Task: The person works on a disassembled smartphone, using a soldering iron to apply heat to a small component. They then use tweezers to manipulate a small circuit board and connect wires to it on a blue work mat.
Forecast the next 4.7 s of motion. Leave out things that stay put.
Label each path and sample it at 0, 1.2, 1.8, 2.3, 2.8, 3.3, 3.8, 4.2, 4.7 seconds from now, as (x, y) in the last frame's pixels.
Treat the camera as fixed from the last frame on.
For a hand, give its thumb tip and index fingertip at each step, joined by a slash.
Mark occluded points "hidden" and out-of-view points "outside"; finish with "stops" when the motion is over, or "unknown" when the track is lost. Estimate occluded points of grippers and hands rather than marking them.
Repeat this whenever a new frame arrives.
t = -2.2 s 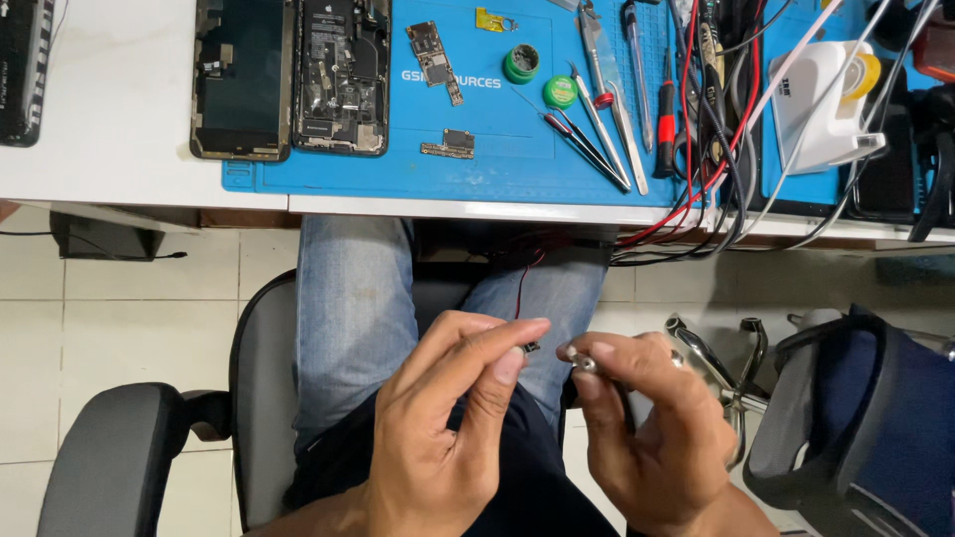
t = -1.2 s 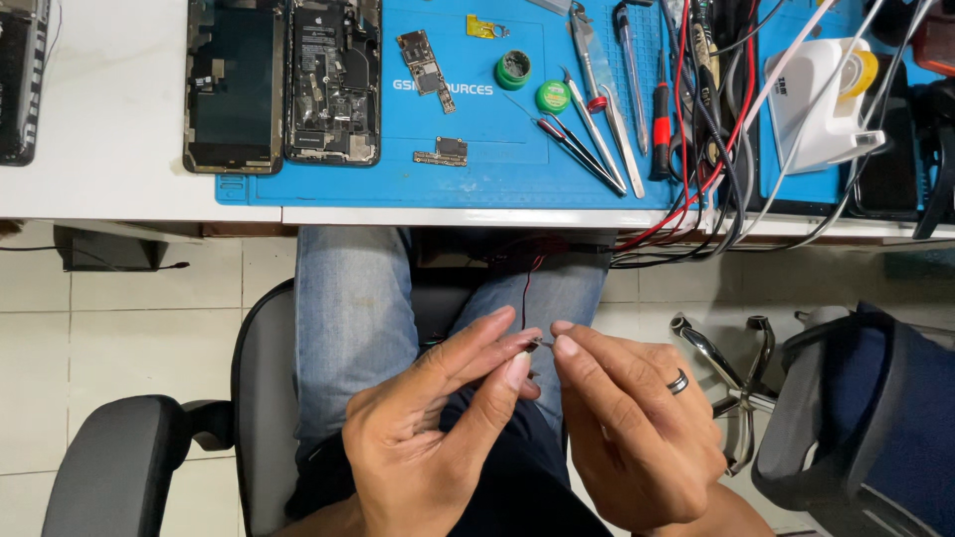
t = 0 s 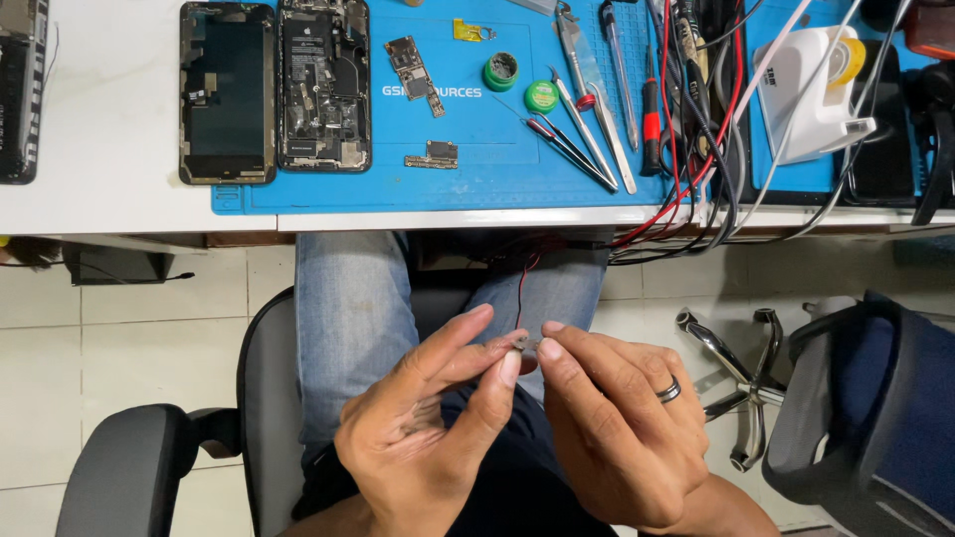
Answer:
red-black power lead with small connector: (519, 343) (512, 342) (510, 344) (506, 344) (505, 346) (506, 347) (503, 335) (474, 314) (475, 346)
silver craft knife: (531, 348) (523, 344) (521, 346) (517, 346) (515, 348) (516, 349) (596, 241) (595, 41) (616, 46)
left hand: (512, 362)/(481, 315) (503, 358)/(478, 317) (500, 358)/(476, 326) (498, 358)/(470, 323) (497, 358)/(474, 343) (500, 362)/(468, 341) (495, 357)/(473, 314) (465, 334)/(452, 298) (445, 335)/(451, 307)
right hand: (554, 360)/(551, 349) (548, 360)/(541, 346) (545, 364)/(540, 352) (547, 361)/(532, 350) (532, 363)/(528, 351) (541, 368)/(535, 354) (612, 258)/(608, 242) (593, 41)/outside (489, 369)/(483, 349)

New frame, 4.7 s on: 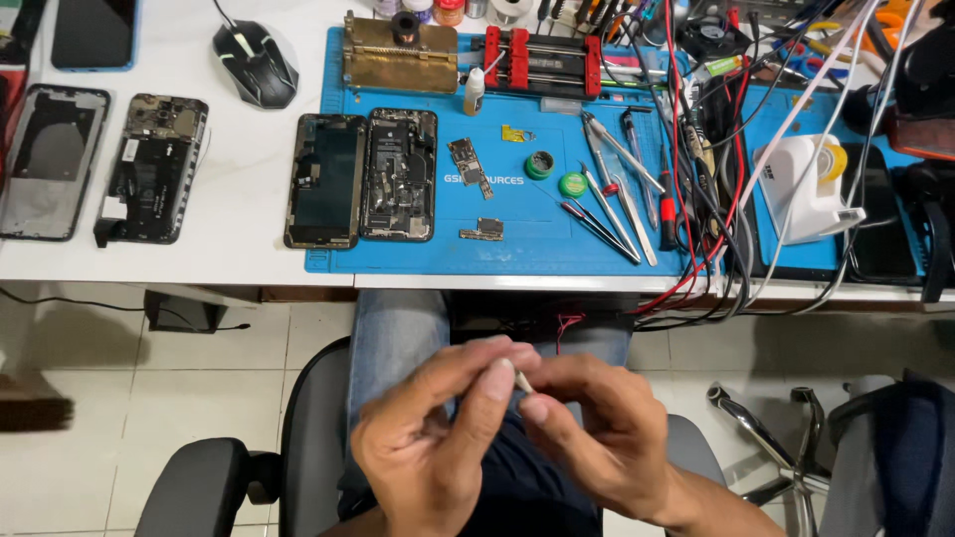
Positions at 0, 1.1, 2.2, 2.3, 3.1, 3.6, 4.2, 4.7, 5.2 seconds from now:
red-black power lead with small connector: (522, 380) (595, 421) (565, 405) (564, 404) (563, 393) (544, 293) (575, 252) (523, 243) (501, 247)
left hand: (503, 367)/(507, 346) (592, 429)/(591, 399) (547, 402)/(560, 404) (544, 399)/(557, 403) (553, 404)/(551, 376) (468, 294)/(474, 291) (486, 242)/(488, 224) (487, 246)/(479, 237) (487, 246)/(473, 238)
right hand: (532, 402)/(525, 387) (609, 433)/(589, 434) (570, 413)/(560, 415) (569, 411)/(559, 413) (574, 404)/(562, 405) (555, 313)/(541, 295) (585, 267)/(571, 252) (539, 260)/(529, 244) (530, 267)/(513, 251)

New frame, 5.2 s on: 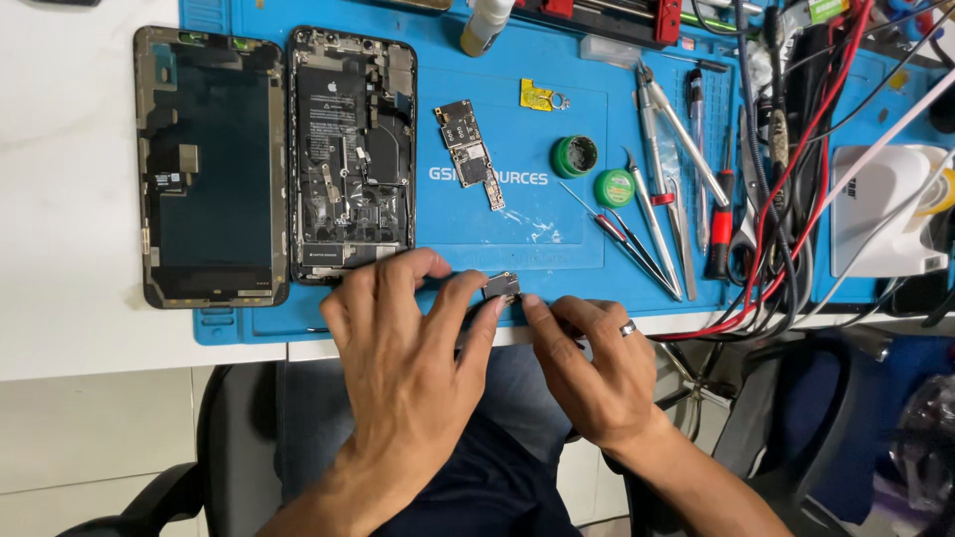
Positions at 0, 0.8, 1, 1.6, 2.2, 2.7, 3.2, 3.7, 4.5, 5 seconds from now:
red-black power lead with small connector: (518, 298) (520, 284) (520, 284) (516, 282) (528, 296) (535, 309) (539, 318) (534, 319) stops
small circuit board with dark chip: (500, 286) (499, 273) (498, 272) (498, 272) (502, 274) (507, 271) (518, 289) (518, 290) (526, 294) (521, 284)
left hand: (497, 297)/(477, 284) (503, 270)/(472, 285) (501, 271)/(471, 285) (500, 271)/(471, 286) (506, 274)/(476, 285) (506, 277)/(485, 279) (504, 303)/(504, 281) (500, 298)/(514, 286) (547, 356)/(544, 320) (512, 357)/(548, 318)
right hand: (547, 310)/(531, 299) (553, 316)/(529, 298) (558, 316)/(530, 296) (554, 314)/(528, 290) (593, 298)/(553, 279) (578, 313)/(531, 286) (559, 293)/(575, 303) (529, 303)/(576, 313) (643, 269)/(627, 306) (732, 345)/(719, 365)

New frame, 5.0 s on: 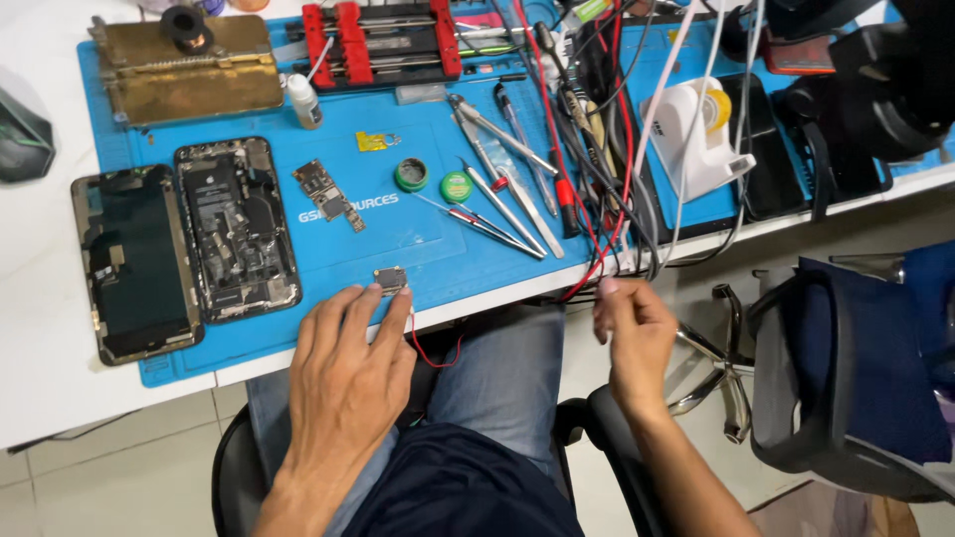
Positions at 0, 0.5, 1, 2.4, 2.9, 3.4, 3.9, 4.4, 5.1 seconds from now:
black tweezers: (498, 236) (498, 236) (498, 236) (446, 284) stops
left hand: (390, 336)/(406, 295) (395, 336)/(411, 294) (395, 329)/(413, 293) (344, 290)/(348, 280) (336, 287)/(343, 280) (337, 287)/(343, 282) (346, 293)/(353, 284) stops
right hand: (609, 284)/(605, 305) (585, 247)/(639, 207) (623, 233)/(620, 229) (423, 284)/(409, 270) (410, 285)/(397, 272) stops

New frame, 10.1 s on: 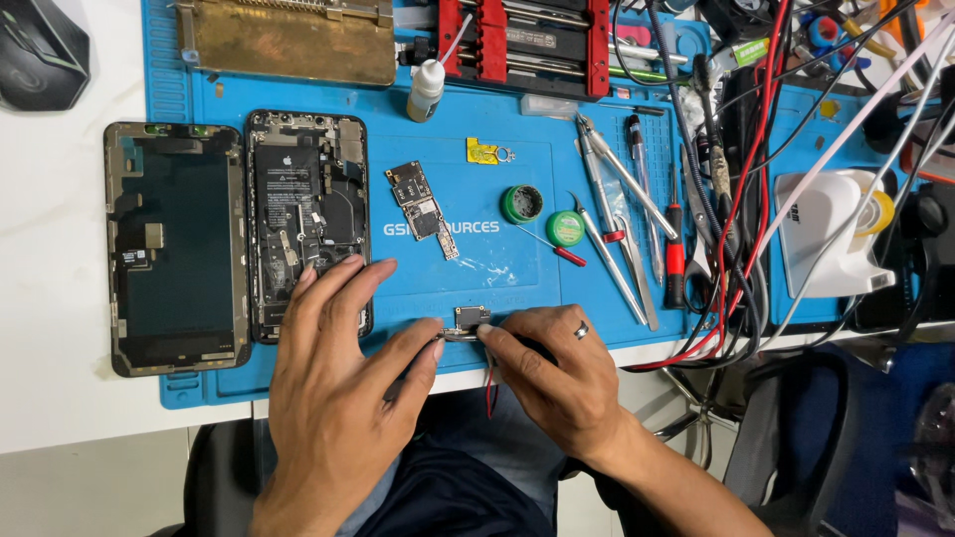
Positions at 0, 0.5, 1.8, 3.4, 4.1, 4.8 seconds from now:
black tweezers: (522, 340) (521, 340) (475, 431) (434, 347) (447, 357) (445, 368)
black toothbrush: hidden hidden hidden hidden (614, 101) (561, 326)
left hand: (435, 341)/(439, 326) (437, 340)/(442, 330) (501, 434)/(506, 388) (432, 351)/(429, 326) (432, 334)/(441, 337) (444, 369)/(456, 332)
right hand: (498, 346)/(488, 329) (501, 342)/(486, 328) (506, 455)/(504, 425) unknown

